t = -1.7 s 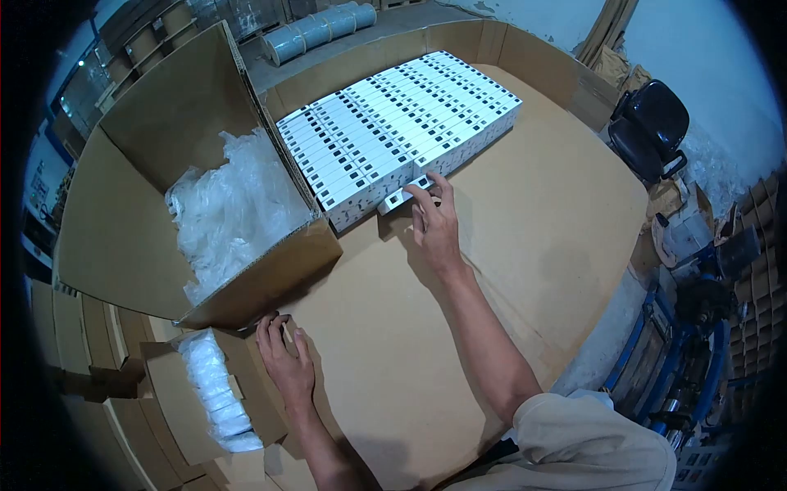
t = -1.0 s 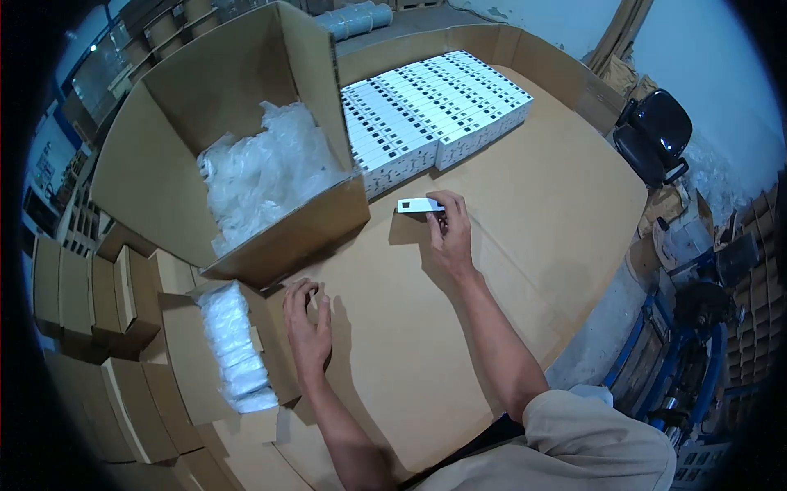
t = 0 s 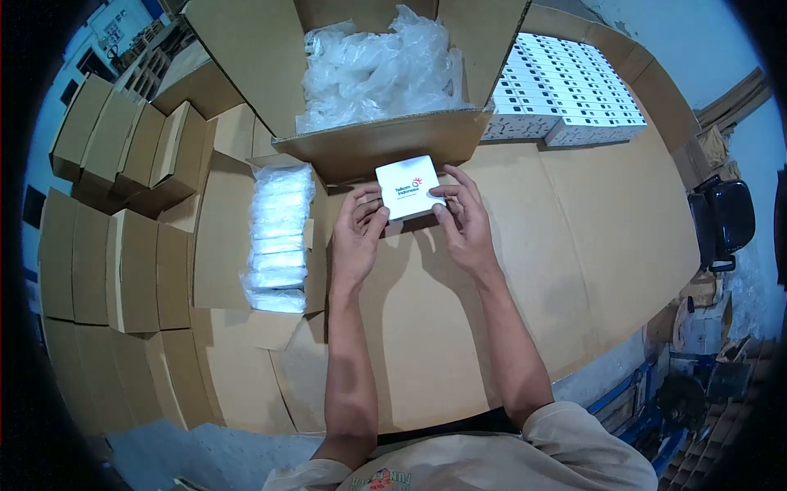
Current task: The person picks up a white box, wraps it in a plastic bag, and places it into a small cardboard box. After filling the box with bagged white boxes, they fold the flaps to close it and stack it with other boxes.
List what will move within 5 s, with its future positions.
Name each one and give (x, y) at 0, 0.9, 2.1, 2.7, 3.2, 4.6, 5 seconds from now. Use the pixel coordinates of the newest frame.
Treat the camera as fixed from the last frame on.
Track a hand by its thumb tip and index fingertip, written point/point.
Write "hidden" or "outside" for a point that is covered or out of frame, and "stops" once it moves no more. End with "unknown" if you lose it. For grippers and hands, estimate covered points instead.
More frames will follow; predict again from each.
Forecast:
small white box with logo: (408, 188) (415, 205) stops
clear plastic bag: hidden hidden hidden (415, 76) (413, 75) (387, 89) (410, 250)
left hand: (384, 208)/(379, 189) (391, 223)/(389, 198) (382, 144)/(400, 132) (409, 70)/(399, 62) (402, 51)/(396, 44) (317, 78)/(323, 85) (373, 246)/(373, 248)
right hand: (435, 208)/(439, 186) (441, 218)/(448, 185) (462, 224)/(464, 179) (461, 223)/(462, 181) unknown

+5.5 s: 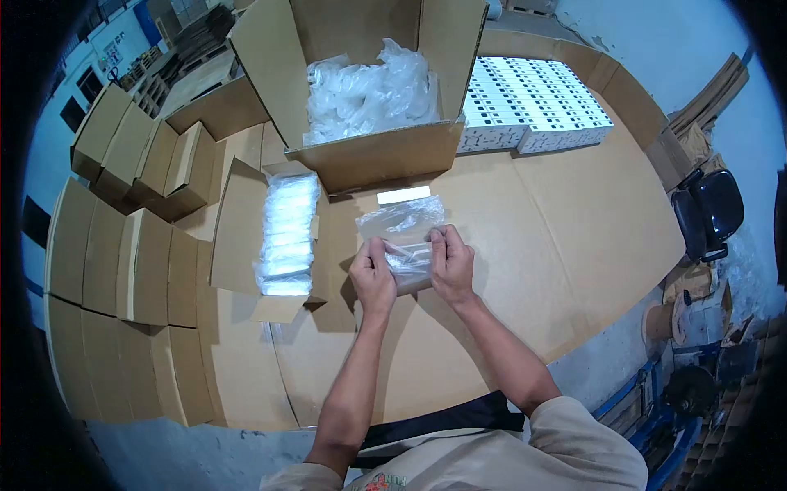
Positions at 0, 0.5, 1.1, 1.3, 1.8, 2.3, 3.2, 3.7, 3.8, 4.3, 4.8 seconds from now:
small white box with logo: (403, 198) (403, 198) (403, 198) (403, 198) (403, 198) (403, 198) (403, 198) (403, 198) (404, 203) (415, 198) (442, 177)
clear plastic bag: (403, 239) (403, 240) (412, 261) (417, 262) (417, 261) (412, 256) (408, 256) (412, 251) stops
left hand: (374, 235)/(386, 245) (394, 240)/(391, 245) (416, 258)/(408, 252) (421, 261)/(412, 254) (412, 254)/(409, 253) (404, 250)/(403, 251) (419, 268)/(406, 259) (415, 267)/(404, 251) stops
right hand: (435, 230)/(431, 238) (432, 236)/(433, 240) (441, 227)/(437, 226) (442, 230)/(444, 217) (435, 241)/(436, 232) (425, 249)/(425, 232) (406, 250)/(407, 241) (445, 199)/(440, 185) (435, 207)/(430, 187) (433, 207)/(435, 186) (469, 194)/(472, 189)

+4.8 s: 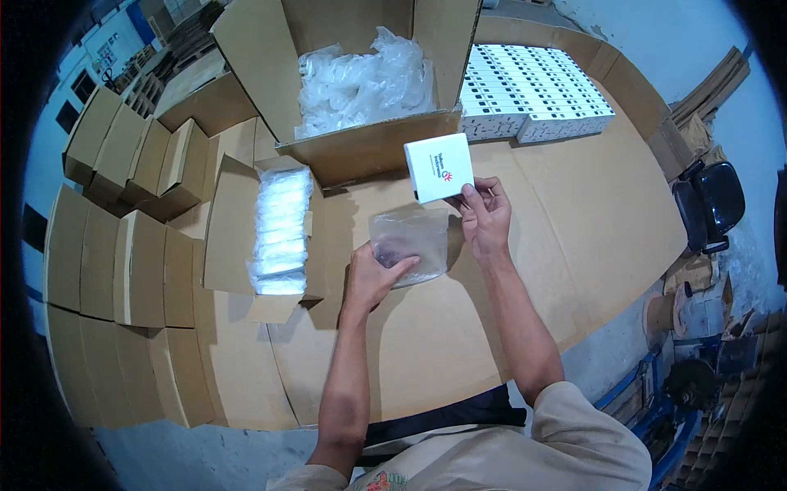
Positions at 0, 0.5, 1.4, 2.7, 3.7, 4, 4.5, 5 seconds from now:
small white box with logo: (439, 168) (419, 197) (415, 213) (402, 223) (406, 232) (408, 228) (402, 227) (404, 233)
clear plastic bag: (411, 247) (412, 250) (410, 250) (408, 249) (407, 235) stops
left hand: (415, 261)/(404, 245) (415, 261)/(401, 243) (415, 257)/(397, 234) (382, 228)/(385, 226) (363, 221)/(381, 213) (359, 215)/(381, 206) (353, 211)/(371, 197) (384, 226)/(385, 224)
right hand: (467, 186)/(470, 180) (453, 198)/(457, 190) (442, 204)/(446, 193) (418, 231)/(417, 196) (422, 218)/(422, 201) (421, 218)/(425, 179) (414, 223)/(413, 205) (419, 223)/(416, 216)

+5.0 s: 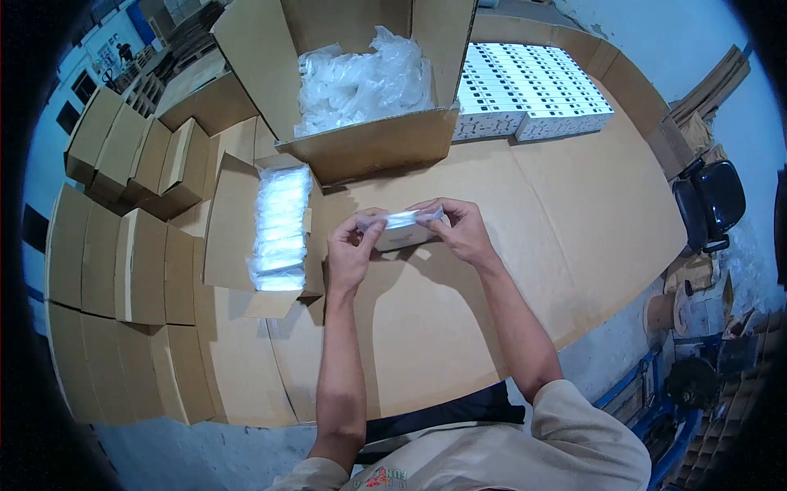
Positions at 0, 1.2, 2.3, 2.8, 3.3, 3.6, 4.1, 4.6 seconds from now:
small white box with logo: (402, 230) (399, 227) (400, 227) (395, 217) (313, 229) (282, 254) (261, 266) (252, 270)
clear plastic bag: (402, 227) (399, 225) (400, 227) (395, 217) (313, 229) (282, 254) (261, 266) (252, 270)
left hand: (382, 222)/(383, 220) (378, 213)/(370, 220) (395, 232)/(388, 213) (394, 265)/(343, 224) (382, 366)/(354, 331) (377, 376)/(353, 342) (375, 377)/(352, 344) unknown
right hand: (417, 219)/(413, 213) (417, 229)/(409, 209) (417, 227)/(414, 201) (424, 221)/(420, 205) (348, 250)/(349, 215) (318, 267)/(310, 237) (309, 273)/(277, 261) (296, 279)/(257, 261)

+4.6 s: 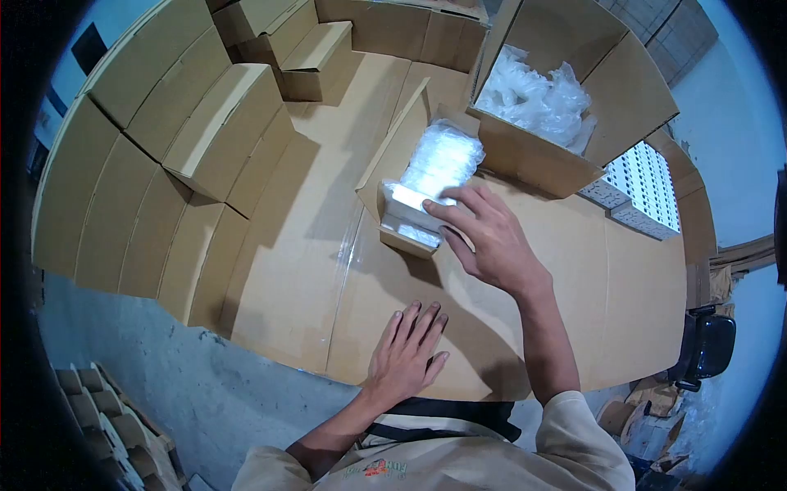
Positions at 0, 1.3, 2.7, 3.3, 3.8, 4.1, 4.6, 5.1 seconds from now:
small cardboard box with lid: (430, 182) (429, 184) (500, 291) (501, 291) (505, 294) (512, 300) stops
right hand: (453, 238)/(432, 202) (513, 289)/(549, 239) (528, 337)/(589, 275) (530, 316)/(558, 305) (529, 324)/(547, 318) (527, 338)/(549, 317) (509, 340)/(520, 335) (543, 334)/(559, 327)

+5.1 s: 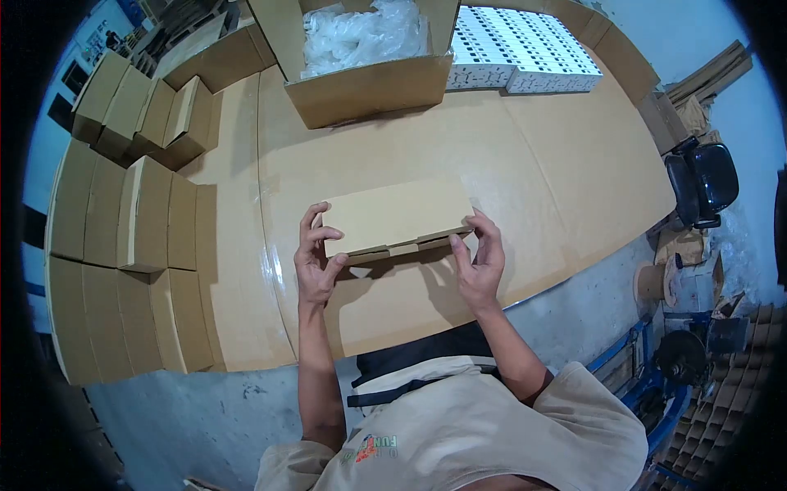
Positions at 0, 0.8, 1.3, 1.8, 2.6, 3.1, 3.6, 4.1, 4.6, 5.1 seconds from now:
small cardboard box with lid: (398, 222) (397, 220) (396, 222) (396, 220) (394, 216) (395, 218) (393, 216) (214, 240) (141, 342) (145, 331)
left hand: (350, 257)/(340, 237) (350, 260)/(342, 240) (377, 264)/(361, 245) (396, 257)/(376, 248) (383, 253)/(364, 249) (381, 257)/(357, 248) (373, 256)/(346, 218) (235, 289)/(184, 284) (162, 378)/(142, 406) (161, 361)/(140, 387)
right hand: (453, 239)/(464, 224) (458, 237)/(465, 223) (424, 259)/(421, 252) (414, 256)/(416, 254) (438, 241)/(437, 233) (455, 233)/(456, 232) (508, 221)/(510, 203) (497, 220)/(500, 202) (490, 220)/(495, 201) (491, 221)/(493, 202)

